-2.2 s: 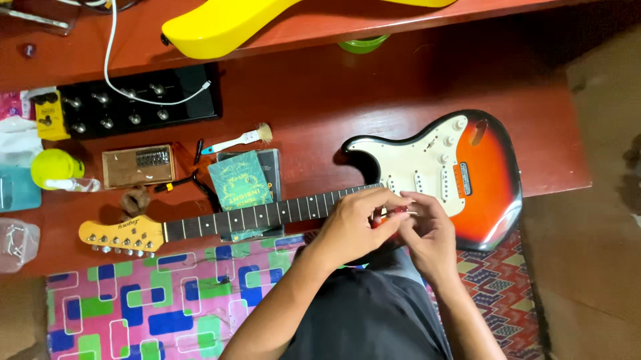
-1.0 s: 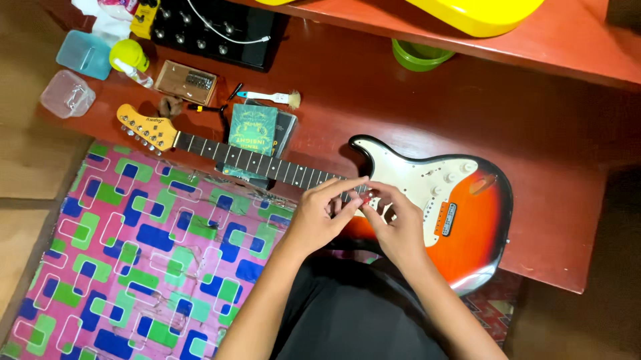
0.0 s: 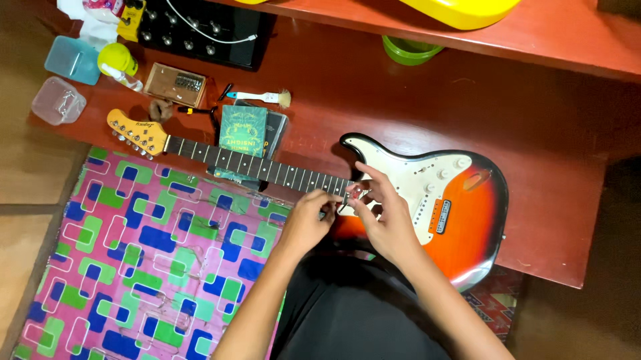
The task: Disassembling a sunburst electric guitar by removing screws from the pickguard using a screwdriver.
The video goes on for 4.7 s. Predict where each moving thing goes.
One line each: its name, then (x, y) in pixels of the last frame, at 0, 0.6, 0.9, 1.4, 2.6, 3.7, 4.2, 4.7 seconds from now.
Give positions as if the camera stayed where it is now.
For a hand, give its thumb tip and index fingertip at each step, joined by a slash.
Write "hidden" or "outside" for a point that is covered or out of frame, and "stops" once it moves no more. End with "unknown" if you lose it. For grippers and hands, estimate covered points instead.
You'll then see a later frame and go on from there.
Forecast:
red-handled screwdriver: (351, 194) (354, 199) (346, 171) (312, 143) (535, 175) (535, 171) (517, 167) (517, 165)
left hand: (334, 213)/(339, 203) (339, 213)/(339, 211) (312, 195)/(312, 189) (243, 125)/(244, 122) (415, 157)/(416, 145) (467, 176)/(469, 169) stops
right hand: (355, 202)/(356, 164) (357, 200)/(355, 186) (358, 170)/(357, 155) (329, 139)/(337, 127) (530, 174)/(529, 167) (551, 154)/(525, 163) (530, 153)/(510, 169) (523, 150)/(510, 165)

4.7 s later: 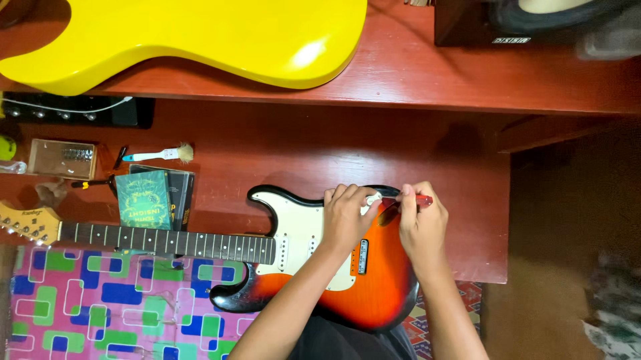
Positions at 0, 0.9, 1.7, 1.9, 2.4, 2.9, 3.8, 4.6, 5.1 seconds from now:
red-handled screwdriver: (409, 200) (400, 190) (408, 199) (410, 190) (402, 189) (407, 192) (399, 192) (400, 193) (404, 189)
left hand: (376, 204)/(374, 197) (416, 197)/(415, 189) (416, 211)/(407, 199) (419, 202)/(425, 182) (406, 199)/(413, 183) (403, 194)/(414, 187) (409, 201)/(411, 182) (414, 201)/(399, 189) (417, 202)/(406, 184)
right hand: (410, 185)/(403, 199) (404, 201)/(407, 170) (397, 202)/(399, 187) (398, 190)/(400, 185) (396, 185)/(416, 172) (415, 195)/(438, 182) (399, 199)/(404, 186) (390, 203)/(395, 185) (397, 190)/(404, 185)

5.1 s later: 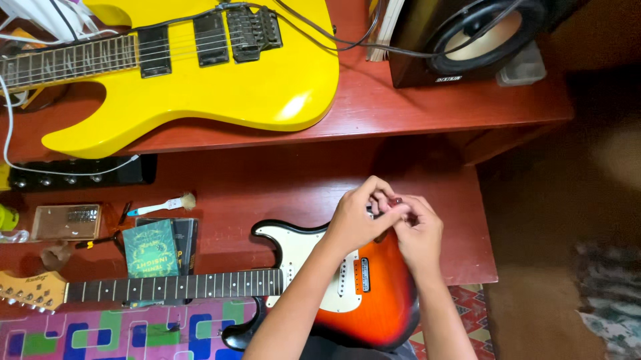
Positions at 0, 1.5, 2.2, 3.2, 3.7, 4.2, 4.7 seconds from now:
red-handled screwdriver: (392, 203) (203, 254) (197, 252) (169, 244) (147, 250) (116, 277) (99, 311)
handful of small screws: hidden hidden hidden hidden (144, 251) (89, 275) (62, 312)
left hand: (404, 211)/(392, 198) (144, 251)/(143, 250) (105, 238)/(135, 226) (146, 245)/(165, 221) (153, 244)/(171, 221) (117, 253)/(131, 230) (101, 288)/(114, 257)
right hand: (386, 206)/(391, 201) (180, 254)/(177, 248) (173, 247)/(177, 244) (158, 255)/(162, 245) (132, 258)/(136, 246) (109, 270)/(100, 266) (88, 309)/(83, 294)

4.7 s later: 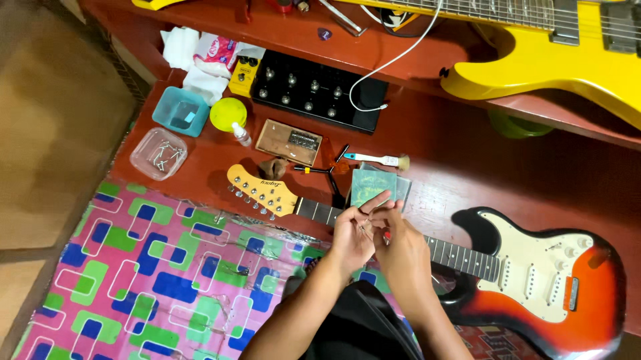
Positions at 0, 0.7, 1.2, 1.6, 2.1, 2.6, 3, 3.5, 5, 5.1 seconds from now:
red-handled screwdriver: (393, 239) (389, 245) (297, 217) (235, 198) (169, 177) (187, 170) (275, 215) (444, 301) outside (634, 303)
handful of small screws: (363, 228) (355, 239) (276, 195) hidden hidden hidden (121, 132) hidden hidden hidden
left hand: (369, 218)/(389, 195) (356, 216)/(360, 198) (281, 183)/(295, 156) (182, 161)/(192, 151) (168, 141)/(165, 150) (159, 146)/(161, 146) (191, 195)/(188, 207) (394, 286)/(410, 292) (582, 284)/(581, 281) (587, 282)/(584, 282)
right hand: (378, 233)/(377, 219) (369, 232)/(374, 230) (282, 189)/(290, 181) (179, 166)/(183, 156) (155, 176)/(159, 171) (173, 167)/(175, 164) (223, 165)/(199, 182) (478, 334)/(447, 297) outside/(631, 310) outside/(625, 305)

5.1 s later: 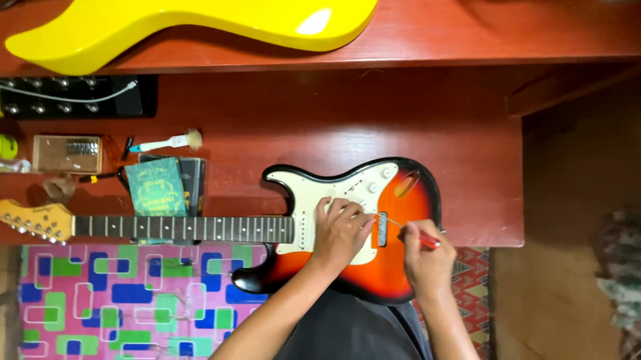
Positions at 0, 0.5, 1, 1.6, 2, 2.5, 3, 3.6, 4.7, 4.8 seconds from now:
red-handled screwdriver: (409, 231) (412, 227) (412, 217) (399, 222) (394, 214) (397, 208) stops
left hand: (373, 218)/(371, 219) (374, 216)/(376, 217) (375, 217)/(376, 216) (407, 228)/(415, 216) (408, 221)/(401, 207) (409, 225)/(420, 199) (404, 219)/(408, 206) (401, 214)/(397, 192) (405, 215)/(400, 205) (409, 214)/(403, 202)
right hand: (413, 225)/(406, 233) (409, 223)/(406, 230) (402, 212)/(403, 221) (397, 226)/(391, 226) (395, 217)/(392, 204) (398, 220)/(397, 194) (396, 218)/(399, 200) (393, 210)/(384, 196) (391, 221)/(391, 199) (396, 211)/(391, 199)

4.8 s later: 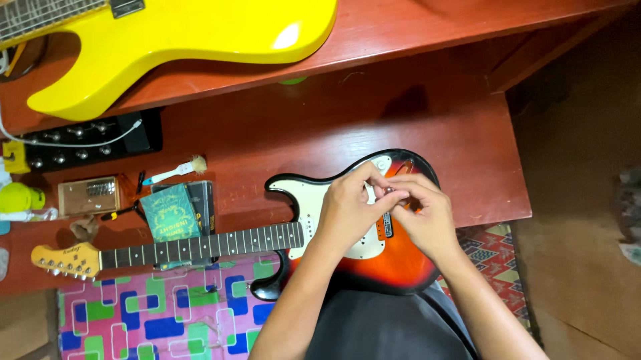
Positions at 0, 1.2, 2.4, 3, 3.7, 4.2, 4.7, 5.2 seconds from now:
red-handled screwdriver: (388, 192) (395, 198) (404, 199) (403, 195) (341, 187) (304, 221) (303, 223) (298, 221)
left hand: (399, 194)/(391, 184) (402, 206)/(394, 193) (373, 207)/(374, 201) (375, 202)/(374, 202) (252, 219)/(253, 221) (170, 218)/(165, 216) stops
right hand: (390, 197)/(383, 186) (391, 214)/(391, 189) (398, 205)/(400, 200) (404, 203)/(401, 180) (361, 177)/(361, 163) (305, 221)/(314, 213) (303, 221)/(314, 214) (297, 219)/(311, 213)

